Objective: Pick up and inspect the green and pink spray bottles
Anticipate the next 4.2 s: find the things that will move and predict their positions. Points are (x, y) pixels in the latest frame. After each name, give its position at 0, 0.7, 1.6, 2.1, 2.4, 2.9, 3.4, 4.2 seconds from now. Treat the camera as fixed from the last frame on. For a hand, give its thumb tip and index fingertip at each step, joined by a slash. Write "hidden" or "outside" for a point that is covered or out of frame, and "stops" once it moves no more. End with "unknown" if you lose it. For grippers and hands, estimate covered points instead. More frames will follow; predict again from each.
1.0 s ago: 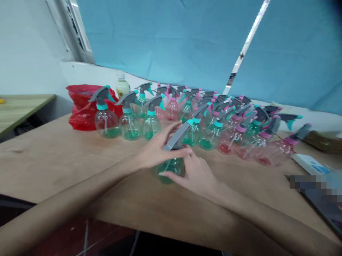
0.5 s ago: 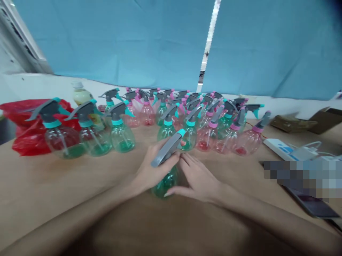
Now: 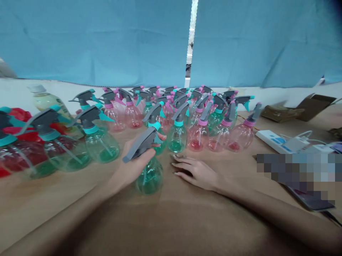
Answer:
left hand: (154, 149)/(165, 143) (155, 149)/(164, 145) (154, 152)/(163, 139) (153, 151)/(162, 144) (151, 153)/(160, 151) (153, 153)/(162, 147) (155, 152)/(162, 140) (155, 150)/(162, 151)

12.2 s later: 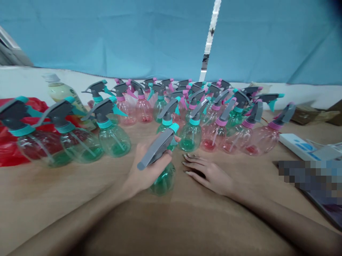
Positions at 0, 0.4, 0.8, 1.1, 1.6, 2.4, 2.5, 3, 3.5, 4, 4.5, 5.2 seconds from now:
green spray bottle with gray trigger head: (161, 162) (162, 164) (163, 165) (163, 164) (162, 165) (163, 165) (162, 164) (162, 165) (162, 165) (164, 163) (150, 165) (141, 140)
left hand: (168, 152)/(178, 140) (170, 154)/(179, 149) (170, 155)/(176, 154) (169, 155)/(175, 152) (170, 154)/(179, 148) (172, 154)/(180, 153) (171, 154)/(179, 155) (169, 154)/(172, 154) (169, 155)/(175, 153) (170, 151)/(176, 144) (165, 148)/(163, 132) (120, 175)/(122, 168)
right hand: (190, 175)/(182, 167) (190, 175)/(182, 166) (190, 175)/(182, 166) (190, 175)/(182, 166) (190, 174)/(181, 167) (190, 174)/(182, 167) (190, 174)/(183, 167) (190, 175)/(182, 167) (189, 174)/(182, 166) (189, 177)/(182, 166) (146, 191)/(154, 151) (139, 151)/(146, 131)

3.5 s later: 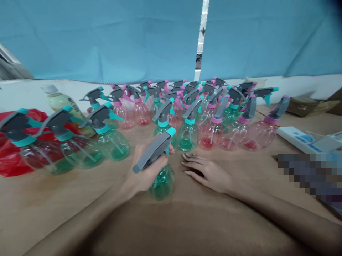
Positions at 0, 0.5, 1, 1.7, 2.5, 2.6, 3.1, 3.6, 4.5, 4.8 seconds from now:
green spray bottle with gray trigger head: (159, 166) (161, 164) (147, 167) (139, 142) (136, 132) stops
green spray bottle with gray trigger head: (163, 126) (163, 126) (163, 126) (163, 126) (163, 126) (163, 126) (163, 132) (166, 163) (164, 197) (172, 182)
left hand: (165, 156)/(171, 154) (166, 152)/(171, 145) (160, 149)/(158, 134) (119, 178)/(121, 172) (127, 182)/(131, 180) (127, 181)/(130, 179) (132, 177)/(134, 174) (165, 163)/(157, 142) (179, 182)/(189, 157) (186, 168)/(195, 151)
right hand: (188, 174)/(181, 166) (188, 176)/(180, 166) (145, 193)/(152, 154) (137, 154)/(143, 134) (161, 142)/(168, 135) (161, 141)/(171, 128) (155, 139)/(171, 128) (158, 176)/(175, 160) (193, 204)/(187, 170) (189, 182)/(183, 165)

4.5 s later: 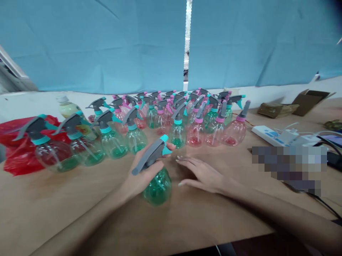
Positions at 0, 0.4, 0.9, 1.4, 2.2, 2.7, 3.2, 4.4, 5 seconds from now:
green spray bottle with gray trigger head: (155, 173) (162, 164) (162, 161) (162, 158) (161, 156) stops
left hand: (166, 161)/(173, 144) (172, 153)/(178, 141) (173, 151)/(181, 142) (174, 148)/(180, 141) (172, 146)/(176, 138) (170, 148)/(176, 138) (168, 150)/(174, 149) (169, 145)/(174, 137) (169, 145)/(174, 137)
right hand: (180, 186)/(176, 161) (178, 172)/(174, 159) (179, 172)/(175, 161) (179, 172)/(175, 160) (172, 165)/(166, 159) stops

